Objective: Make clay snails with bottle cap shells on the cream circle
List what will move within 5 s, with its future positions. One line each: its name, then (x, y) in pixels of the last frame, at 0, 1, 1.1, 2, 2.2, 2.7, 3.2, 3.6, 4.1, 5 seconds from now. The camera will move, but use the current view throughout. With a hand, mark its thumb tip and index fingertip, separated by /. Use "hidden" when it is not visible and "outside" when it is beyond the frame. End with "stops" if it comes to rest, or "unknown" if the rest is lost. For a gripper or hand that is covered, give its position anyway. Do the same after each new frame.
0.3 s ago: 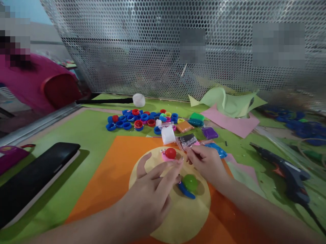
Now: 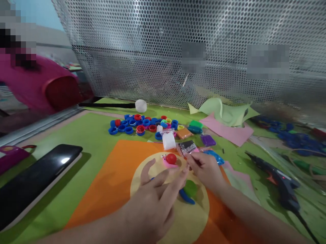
bag of pink clay: hidden (183, 162) (183, 162) (183, 162) (186, 161) (186, 155) (199, 151) (199, 152) (194, 153) (169, 166)
left hand: (167, 198)/(187, 170) (150, 167)/(161, 139) (149, 166)/(160, 138) (143, 157)/(154, 146) (141, 157)/(153, 150) (145, 156)/(153, 154) (153, 157)/(152, 154) (152, 157)/(151, 156) (146, 157)/(151, 161) (159, 163)/(162, 171)
right hand: (187, 155)/(194, 169) (183, 184)/(181, 177) (182, 185)/(182, 180) (189, 154)/(192, 144) (188, 157)/(193, 144) (190, 155)/(195, 143) (201, 148)/(209, 137) (199, 148)/(204, 139) (194, 151)/(198, 141) (180, 171)/(174, 164)

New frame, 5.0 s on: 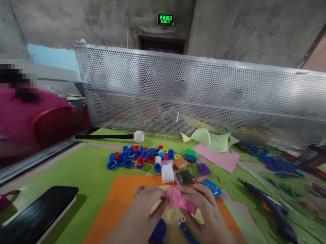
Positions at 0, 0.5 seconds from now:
bag of pink clay: (181, 200) (173, 193)
left hand: (165, 199)/(168, 209) (169, 202)/(163, 218)
right hand: (187, 206)/(181, 198) (183, 214)/(185, 208)

